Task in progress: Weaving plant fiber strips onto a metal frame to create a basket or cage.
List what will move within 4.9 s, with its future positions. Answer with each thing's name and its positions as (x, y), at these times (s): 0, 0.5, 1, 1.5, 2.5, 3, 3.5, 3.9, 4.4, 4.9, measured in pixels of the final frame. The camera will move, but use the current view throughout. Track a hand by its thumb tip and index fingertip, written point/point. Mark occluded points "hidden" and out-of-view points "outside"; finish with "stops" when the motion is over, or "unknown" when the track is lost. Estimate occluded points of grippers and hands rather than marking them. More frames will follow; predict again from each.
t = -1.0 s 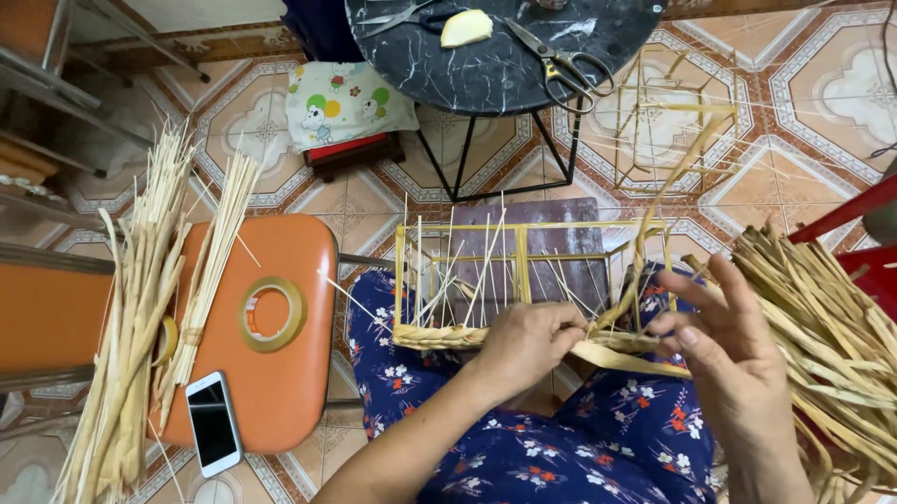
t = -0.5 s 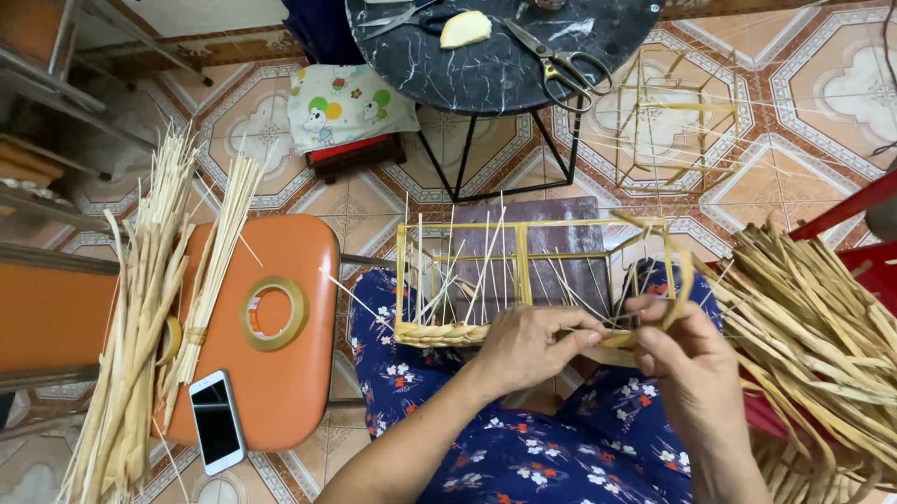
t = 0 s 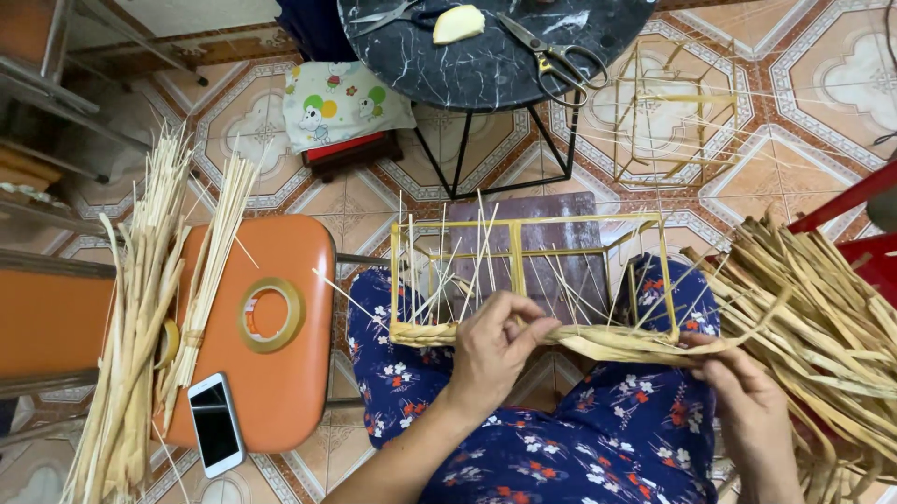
dried plant fiber strip: (715, 344) (670, 349) hidden hidden (595, 375) (658, 303) (672, 317) (669, 330) (664, 342) (662, 354)
wide dried plant fiber strip: (631, 353) (673, 413) (711, 314) (708, 327) (670, 352) (635, 350) (639, 388) (651, 383) (663, 374) (672, 374)
left hand: (557, 326)/(549, 320) (579, 333)/(584, 328) (590, 350)/(585, 340) (598, 327)/(602, 328) (609, 329)/(604, 319) (608, 333)/(602, 331) (609, 322)/(606, 328) (620, 336)/(621, 334) (624, 325)/(626, 330) (641, 327)/(637, 325)
right hand: (710, 363)/(692, 349) (832, 468)/(826, 441) (623, 335)/(621, 314) (680, 351)/(660, 326) (613, 400)/(624, 388) (665, 351)/(663, 330) (669, 323)/(640, 324) (685, 334)/(684, 302) (675, 350)/(688, 351) (708, 381)/(700, 360)

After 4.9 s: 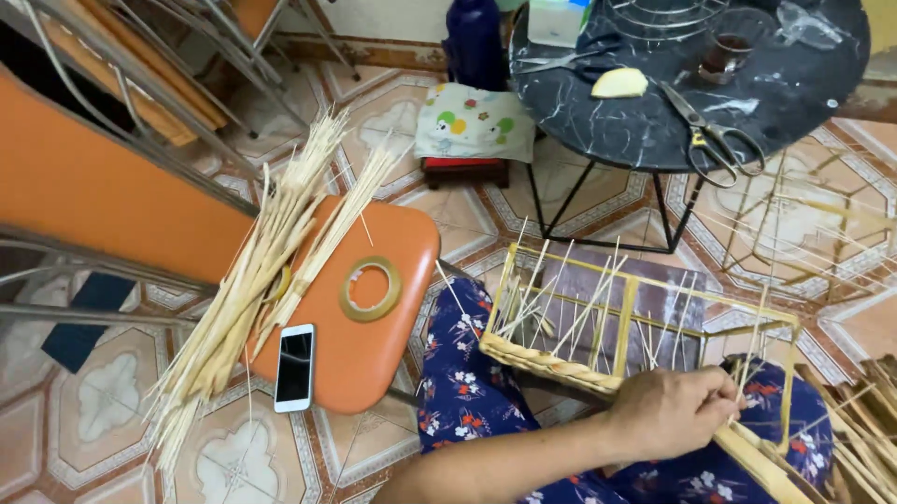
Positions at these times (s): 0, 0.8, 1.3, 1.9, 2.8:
rectangular gold metal basket frame: (628, 329) (606, 324) (616, 322) (619, 322) (603, 317)
dried plant fiber strip: (748, 442) (741, 460) (817, 480) (824, 477) hidden
wide dried plant fiber strip: (760, 465) (722, 501) (708, 488) (706, 487) (800, 394)
left hand: (733, 406)/(727, 403) (694, 385)/(692, 366) (719, 404)/(721, 376) (715, 386)/(708, 378) (720, 388)/(718, 385)
right hand: (778, 494)/(772, 468) (768, 482)/(754, 460) outside/(727, 503) outside (732, 412)/(735, 399)

